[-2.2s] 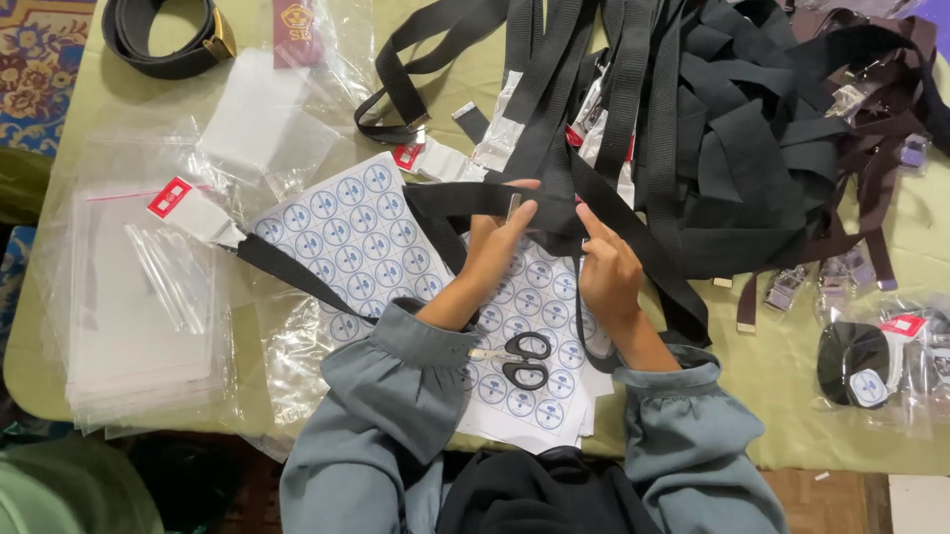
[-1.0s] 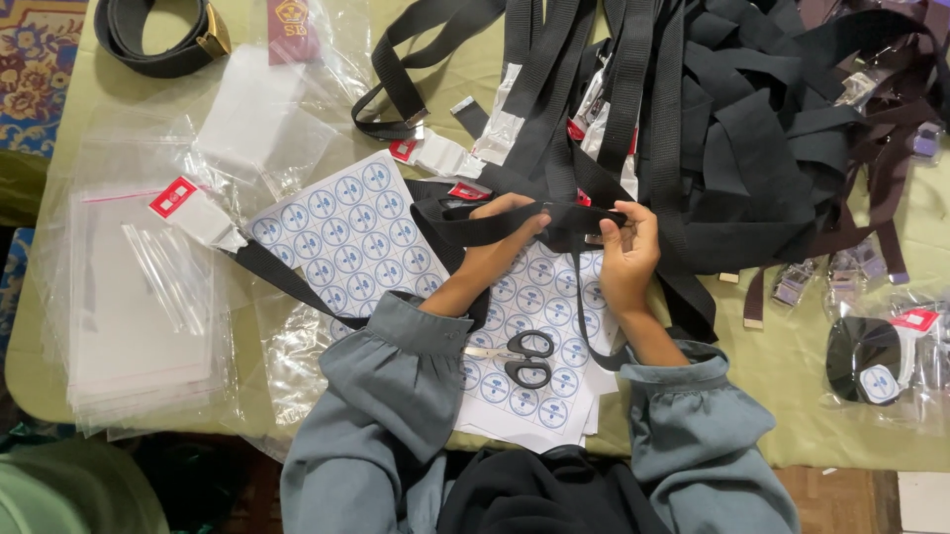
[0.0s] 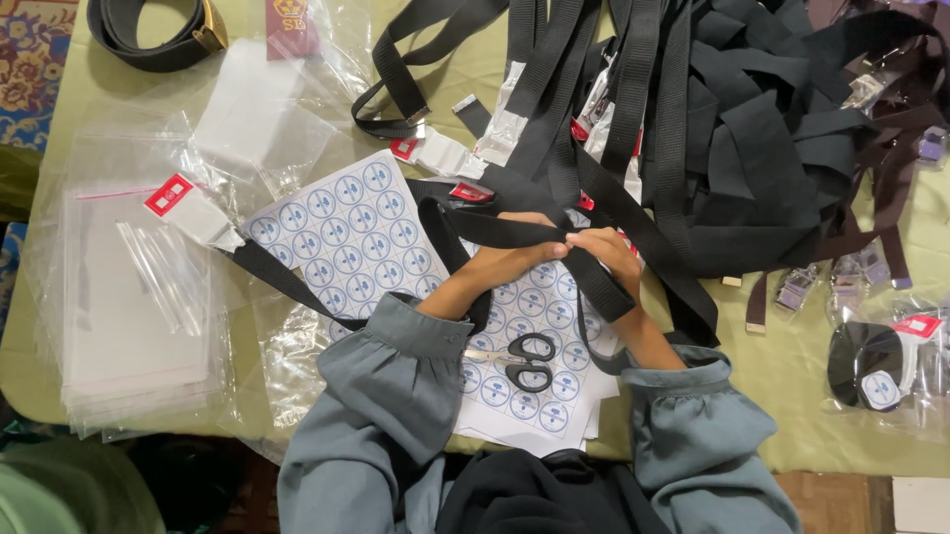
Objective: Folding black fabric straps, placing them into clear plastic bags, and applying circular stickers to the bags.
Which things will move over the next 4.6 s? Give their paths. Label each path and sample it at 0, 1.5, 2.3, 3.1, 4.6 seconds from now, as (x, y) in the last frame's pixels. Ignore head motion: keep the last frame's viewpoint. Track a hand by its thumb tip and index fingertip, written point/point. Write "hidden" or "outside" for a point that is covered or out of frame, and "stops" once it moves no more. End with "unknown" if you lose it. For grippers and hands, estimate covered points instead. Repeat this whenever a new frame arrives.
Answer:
black fabric strap with red-tagged buckle: (527, 234) (543, 222) (562, 233) (563, 244) (584, 257)
left hand: (570, 247)/(561, 246) (553, 216)/(548, 205) (545, 217)/(548, 208) (553, 215)/(557, 218) (583, 283)/(574, 236)
right hand: (572, 257)/(573, 235) (620, 227)/(613, 218) (583, 238)/(596, 216) (553, 257)/(571, 226) (591, 235)/(616, 242)

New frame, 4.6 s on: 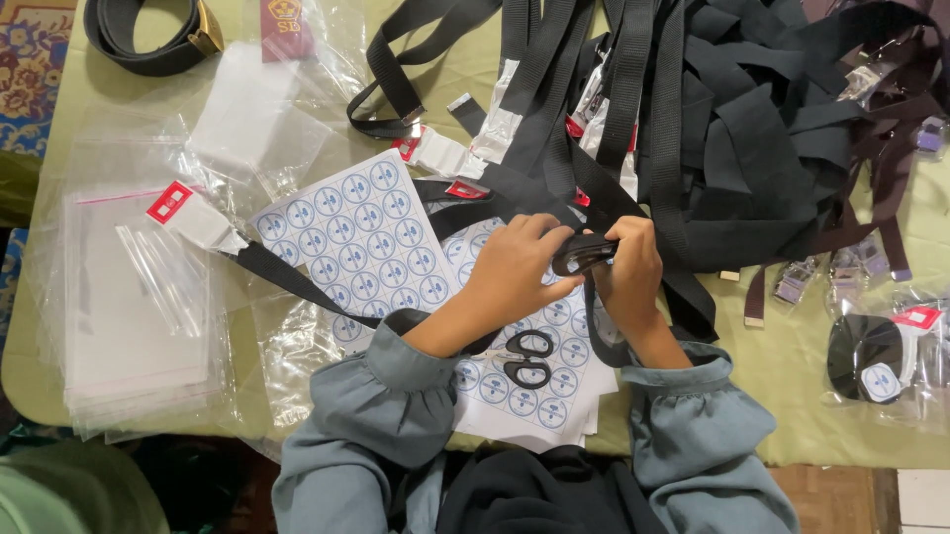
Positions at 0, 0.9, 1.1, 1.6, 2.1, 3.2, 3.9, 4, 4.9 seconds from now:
black fabric strap with red-tagged buckle: (579, 254) (551, 232) (546, 238) (530, 274) (526, 290) (533, 278) (531, 274) (531, 274) (561, 225)
left hand: (578, 280)/(568, 233) (525, 237)/(517, 219) (522, 238)/(513, 221) (517, 242)/(530, 226) (529, 264)/(537, 243) (517, 288)/(509, 273) (492, 258)/(498, 258) (494, 255)/(500, 254) (513, 207)/(507, 226)
right hand: (586, 232)/(611, 238) (571, 235)/(582, 222) (563, 243)/(573, 235) (548, 273)/(539, 271) (545, 282)/(537, 274) (543, 280)/(548, 258) (545, 281)/(550, 274) (540, 284)/(545, 273) (615, 235)/(604, 238)

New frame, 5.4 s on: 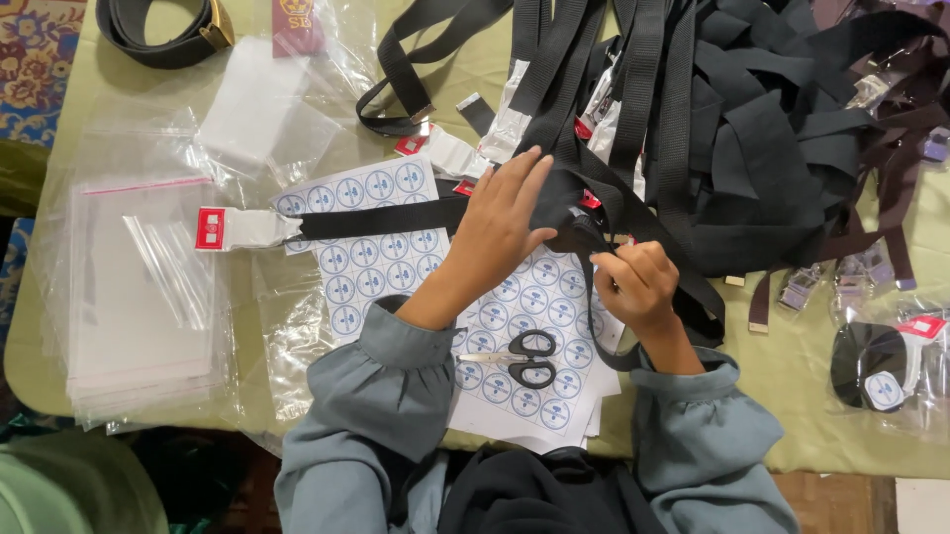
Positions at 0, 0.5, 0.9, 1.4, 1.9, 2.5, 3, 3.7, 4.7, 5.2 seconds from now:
black fabric strap with red-tagged buckle: (582, 234) (586, 221) (596, 243) (586, 259) (562, 252) (544, 280) (537, 285) (523, 296) (533, 284) (533, 287)
left hand: (551, 225)/(550, 159) (536, 232)/(549, 204) (554, 280)/(569, 256) (576, 305)/(566, 273) (528, 271)/(537, 248) (503, 272)/(524, 249) (503, 276)/(518, 246) (501, 266)/(529, 245) (506, 292)/(518, 256) (505, 285)/(521, 257)
right hand: (612, 254)/(597, 260) (623, 255)/(614, 262) (616, 260)/(602, 262) (589, 278)/(591, 263) (581, 269)/(593, 256) (533, 296)/(547, 268) (540, 294)/(549, 279) (540, 288)/(533, 276) (546, 291)/(558, 287) (554, 283)/(549, 278)

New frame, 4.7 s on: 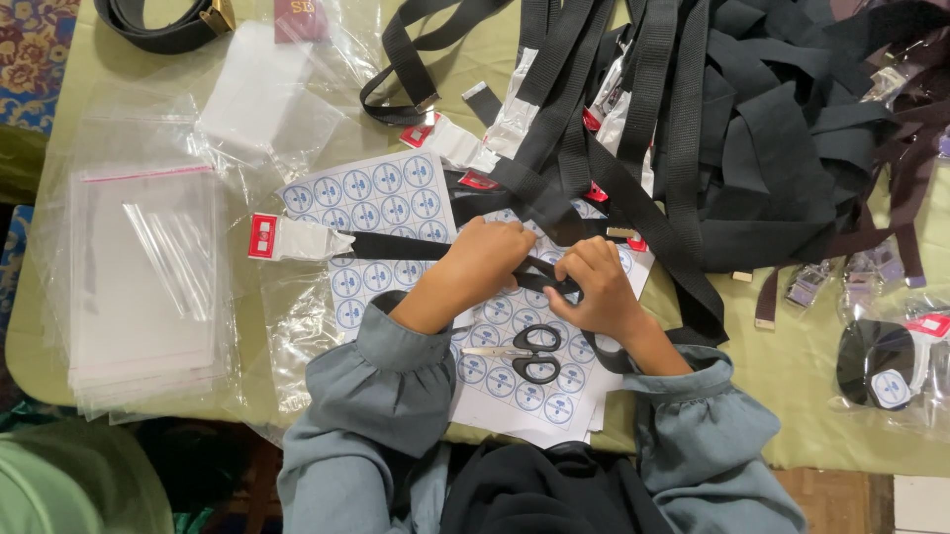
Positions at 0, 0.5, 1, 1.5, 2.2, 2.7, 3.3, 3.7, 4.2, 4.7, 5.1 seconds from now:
black fabric strap with red-tagged buckle: (537, 277) (538, 280) (535, 278) (529, 289) (518, 282) (523, 276) (524, 280) (524, 275) (526, 278) (529, 271) (528, 278)
left hand: (510, 285)/(523, 249) (509, 278)/(526, 250) (507, 271)/(496, 243) (499, 271)/(503, 251) (516, 257)/(496, 251) (515, 268)/(486, 258) (490, 272)/(488, 250) (503, 249)/(485, 239) (541, 257)/(514, 247) (521, 259)/(519, 241) (495, 274)/(537, 250)
right hand: (550, 284)/(562, 281) (559, 277)/(554, 272) (563, 276)/(555, 284) (549, 271)/(537, 272) (531, 296)/(533, 280) (528, 293)/(550, 286) (538, 296)/(552, 290) (558, 283)/(537, 285) (532, 293)/(532, 281) (534, 291)/(540, 281) (538, 297)/(540, 270)

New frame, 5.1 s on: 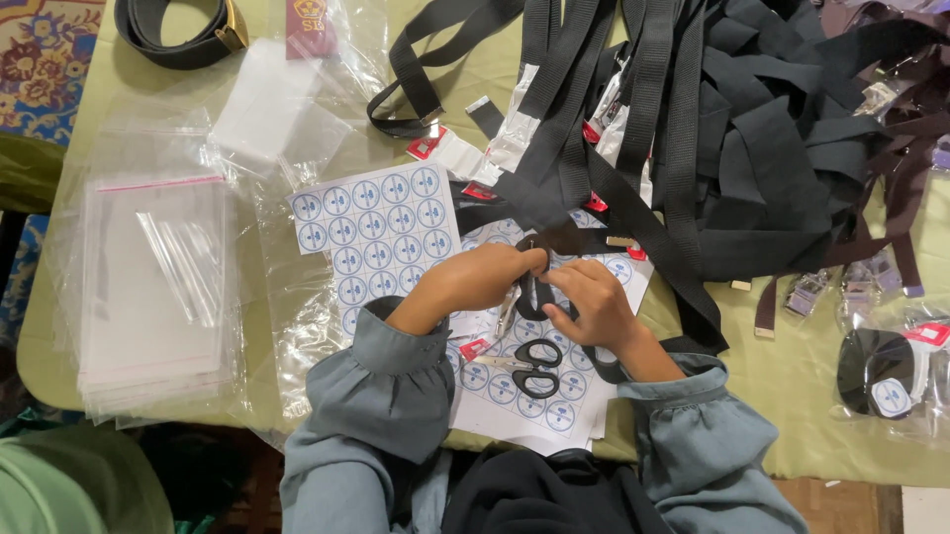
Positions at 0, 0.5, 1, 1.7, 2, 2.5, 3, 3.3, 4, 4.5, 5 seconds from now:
black fabric strap with red-tagged buckle: (530, 286) (531, 287) (532, 288) (532, 288) (533, 286) (533, 286) (533, 285) (531, 285) (511, 274) stops
left hand: (497, 282)/(538, 259) (508, 290)/(509, 280) (500, 289)/(507, 293) (504, 292)/(513, 297) (503, 294)/(512, 298) (504, 294)/(514, 298) (507, 293)/(513, 296) (504, 295)/(512, 298) (358, 212)/(342, 183) (252, 201)/(202, 198) (233, 221)/(218, 187)
right hand: (540, 305)/(542, 279) (534, 343)/(527, 288) (529, 318)/(524, 292) (527, 317)/(525, 294) (528, 317)/(526, 296) (526, 317)/(525, 297) (526, 317)/(525, 296) (527, 316)/(527, 296) (522, 309)/(521, 290) stops

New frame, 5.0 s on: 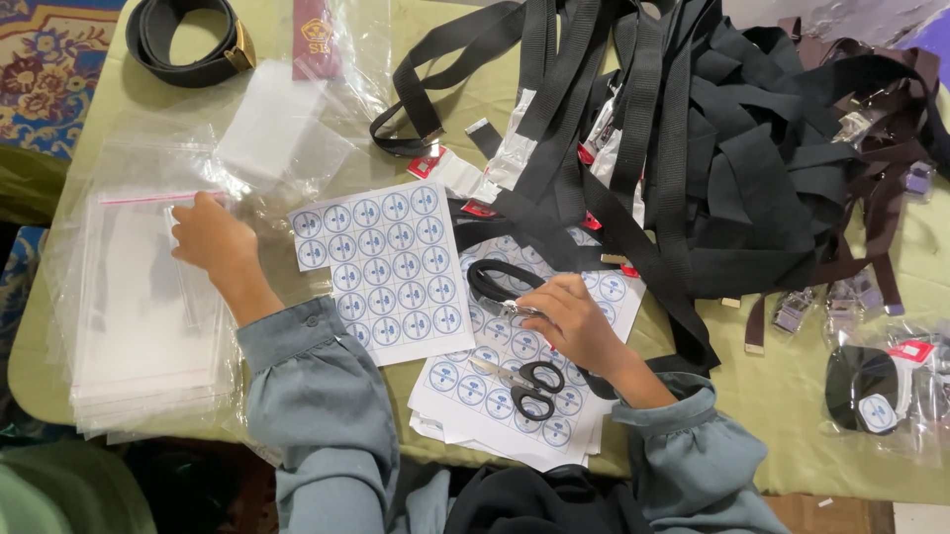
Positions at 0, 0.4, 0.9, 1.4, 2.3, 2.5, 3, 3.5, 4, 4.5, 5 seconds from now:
black fabric strap with red-tagged buckle: (508, 288) (508, 290) (508, 290) (515, 292) (521, 287) (517, 289) (516, 288) (514, 290) (509, 286) (547, 261) (556, 255)
clear plastic bag: (156, 289) (268, 147) (511, 217) (535, 263) (515, 228) (516, 229) (524, 223) (518, 252) (514, 218) (495, 201) (513, 193)
left hand: (233, 235)/(219, 202) (195, 158)/(183, 126) (424, 164)/(414, 155) (519, 242)/(544, 224) (501, 283)/(527, 259) (498, 261)/(505, 252) (498, 265)/(507, 235) (526, 244)/(492, 249) (520, 216)/(535, 210) (513, 189)/(501, 167) (540, 215)/(545, 194)
right hand: (523, 323)/(520, 305) (522, 326)/(520, 308) (521, 325)/(517, 301) (522, 323)/(526, 301) (523, 318)/(521, 285) (521, 318)/(518, 283) (521, 317)/(517, 283) (519, 317)/(517, 293) (521, 317)/(513, 293) (546, 301)/(550, 274) (553, 290)/(592, 249)

